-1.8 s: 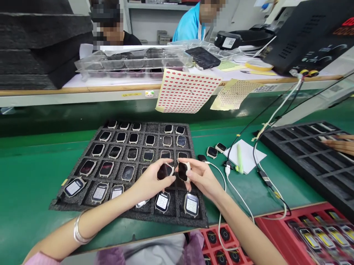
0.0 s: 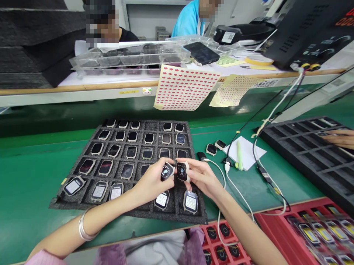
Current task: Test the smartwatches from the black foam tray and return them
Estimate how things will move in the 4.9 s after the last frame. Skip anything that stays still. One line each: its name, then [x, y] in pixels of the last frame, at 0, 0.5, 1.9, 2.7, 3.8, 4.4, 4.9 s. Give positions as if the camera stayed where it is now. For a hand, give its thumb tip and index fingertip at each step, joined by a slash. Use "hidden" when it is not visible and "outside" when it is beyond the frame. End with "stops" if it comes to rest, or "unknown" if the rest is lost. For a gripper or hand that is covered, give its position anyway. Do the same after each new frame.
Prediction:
silver square smartwatch: [166, 172] [166, 170] [167, 169] [121, 163] [130, 156] [132, 164] [135, 165]
silver square smartwatch: [183, 171] [183, 170] [186, 169] hidden [186, 183] stops
silver square smartwatch: [145, 171] [145, 171] [145, 171] [145, 171] [151, 151] [150, 163] [153, 164]
left hand: [173, 176]/[176, 163] [171, 174]/[174, 162] [170, 174]/[171, 161] [129, 162]/[128, 163] [136, 150]/[139, 147] [138, 167]/[142, 154] [140, 169]/[144, 155]
right hand: [186, 171]/[177, 159] [187, 170]/[178, 158] [184, 169]/[181, 153] [172, 176]/[162, 169] [153, 151]/[148, 138] [154, 161]/[145, 152] [156, 162]/[148, 153]

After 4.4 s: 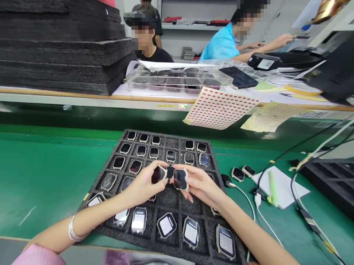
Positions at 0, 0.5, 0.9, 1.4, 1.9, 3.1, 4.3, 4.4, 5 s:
silver square smartwatch: [159, 174] [161, 177] [162, 177] [161, 177] [161, 178] [164, 174] [168, 182] [168, 183] [170, 203]
silver square smartwatch: [180, 179] [184, 180] [184, 180] [182, 180] [181, 181] [185, 178] [191, 196] [191, 197] [198, 204]
silver square smartwatch: [127, 184] [127, 184] [127, 184] [127, 184] [127, 184] [127, 184] [127, 184] [127, 184] [128, 196]
left hand: [165, 180]/[169, 167] [167, 182]/[171, 169] [167, 184]/[173, 170] [167, 184]/[173, 170] [166, 183]/[172, 170] [166, 177]/[170, 164] [175, 181]/[175, 173] [176, 182]/[175, 173] [150, 186]/[146, 176]
right hand: [185, 178]/[173, 166] [186, 179]/[177, 167] [188, 180]/[177, 166] [186, 181]/[176, 167] [184, 182]/[175, 167] [186, 177]/[179, 161] [194, 202]/[186, 182] [196, 201]/[188, 184] [164, 187]/[156, 182]

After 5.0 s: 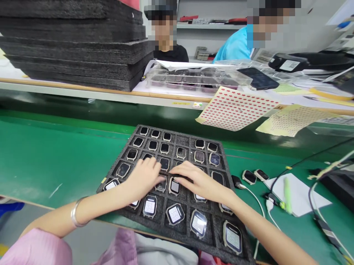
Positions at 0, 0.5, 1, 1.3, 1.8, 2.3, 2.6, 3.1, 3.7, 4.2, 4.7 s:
silver square smartwatch: [161, 185] [161, 203] [190, 163] [184, 154] [184, 157] [182, 158] [182, 160] [182, 162] [182, 161] [182, 165] [183, 157]
silver square smartwatch: [143, 185] [143, 194] [155, 173] [161, 152] [159, 152] [160, 157] [160, 160] [161, 161] [160, 159] [160, 158] [162, 152]
left hand: [161, 178]/[158, 170] [144, 190]/[142, 183] [159, 166]/[156, 159] [166, 148]/[169, 143] [171, 156]/[170, 142] [168, 162]/[172, 145] [169, 165]/[173, 148] [169, 167]/[174, 150] [167, 164]/[172, 149] [169, 165]/[171, 148] [164, 157]/[166, 144]
right hand: [176, 179]/[168, 174] [156, 206]/[161, 195] [182, 167]/[177, 155] [187, 155]/[179, 140] [190, 156]/[177, 143] [187, 159]/[177, 145] [187, 161]/[176, 147] [187, 163]/[175, 146] [185, 162]/[176, 148] [186, 165]/[175, 149] [185, 158]/[178, 142]

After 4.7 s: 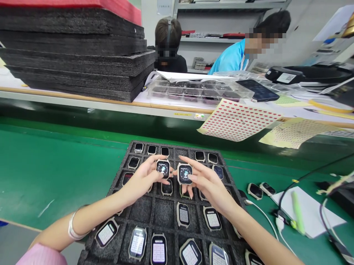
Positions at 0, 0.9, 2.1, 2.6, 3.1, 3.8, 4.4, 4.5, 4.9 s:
silver square smartwatch: [185, 174] [172, 196] [165, 208] [163, 209] [160, 210] stops
silver square smartwatch: [163, 169] [152, 169] [109, 175] [109, 175] [121, 171] [138, 171] [139, 175] stops
silver square smartwatch: [117, 197] [117, 197] [117, 197] [116, 201] [134, 189] [158, 172] [156, 175] [156, 176] [155, 177]
left hand: [165, 173]/[167, 158] [158, 173]/[157, 157] [113, 179]/[116, 165] [118, 178]/[119, 165] [128, 175]/[128, 156] [144, 175]/[146, 160] [145, 180]/[150, 165] [145, 181]/[150, 167] [144, 181]/[148, 169]
right hand: [188, 174]/[179, 156] [172, 209]/[165, 184] [167, 213]/[159, 198] [122, 204]/[118, 201] [130, 184]/[134, 183] [160, 171]/[154, 160] [160, 174]/[152, 162] [159, 176]/[152, 163] [158, 177]/[151, 165]

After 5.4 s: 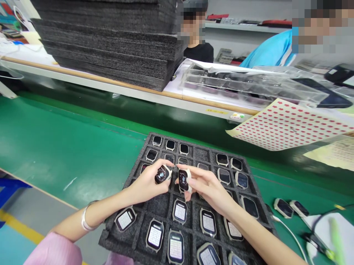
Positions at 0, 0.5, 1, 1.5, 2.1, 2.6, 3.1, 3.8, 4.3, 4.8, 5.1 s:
silver square smartwatch: [162, 174] [160, 172] [164, 169] [165, 171] [159, 164] [153, 170] [148, 176] [148, 179] [158, 175] [158, 177] [157, 178]
silver square smartwatch: [184, 180] [187, 181] [186, 175] [187, 178] [180, 182] [160, 200] stops
silver square smartwatch: [163, 179] [163, 179] [163, 179] [163, 179] [163, 179] [163, 179] [166, 180] [180, 177] [183, 178] [182, 181] [181, 183]
left hand: [169, 180]/[174, 166] [166, 179]/[171, 164] [169, 174]/[171, 156] [165, 176]/[172, 161] [161, 169]/[165, 154] [158, 171]/[159, 160] [154, 190]/[155, 164] [155, 187]/[157, 169] [165, 181]/[170, 167] [164, 183]/[170, 168] [163, 184]/[170, 169]
right hand: [186, 179]/[177, 163] [189, 180]/[179, 164] [190, 173]/[180, 161] [189, 175]/[181, 161] [177, 196]/[174, 169] [162, 192]/[158, 177] [164, 179]/[164, 177] [182, 177]/[174, 162] [187, 178]/[176, 162] [184, 180]/[174, 164] [184, 182]/[174, 166]

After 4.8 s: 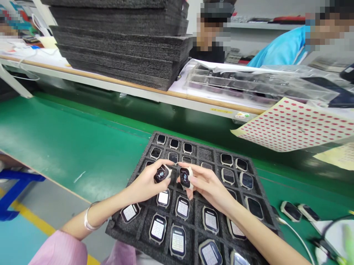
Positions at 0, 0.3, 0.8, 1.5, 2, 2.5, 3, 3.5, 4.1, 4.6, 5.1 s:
silver square smartwatch: [161, 174] [161, 174] [161, 174] [161, 175] [164, 174] [166, 177] [156, 172] [157, 176] [155, 179] [140, 188] [140, 188]
silver square smartwatch: [185, 177] [184, 178] [185, 178] [185, 179] [186, 176] [188, 181] [175, 177] [168, 176] stops
silver square smartwatch: hidden hidden hidden hidden hidden hidden hidden [186, 183] [189, 184] [195, 171] [199, 176]
left hand: [167, 179]/[174, 165] [167, 180]/[174, 166] [167, 178]/[172, 164] [167, 180]/[171, 160] [165, 175]/[171, 163] [166, 181]/[173, 165] [160, 177]/[162, 161] [164, 176]/[165, 165] [162, 191]/[162, 164] [152, 171]/[149, 168] [155, 169]/[153, 167]
right hand: [187, 177]/[178, 161] [187, 178]/[177, 163] [186, 178]/[177, 163] [187, 180]/[179, 163] [187, 176]/[181, 159] [186, 179]/[180, 163] [172, 186]/[170, 168] [182, 177]/[180, 174] [184, 183]/[186, 183] [198, 170]/[191, 159] [205, 175]/[194, 162]

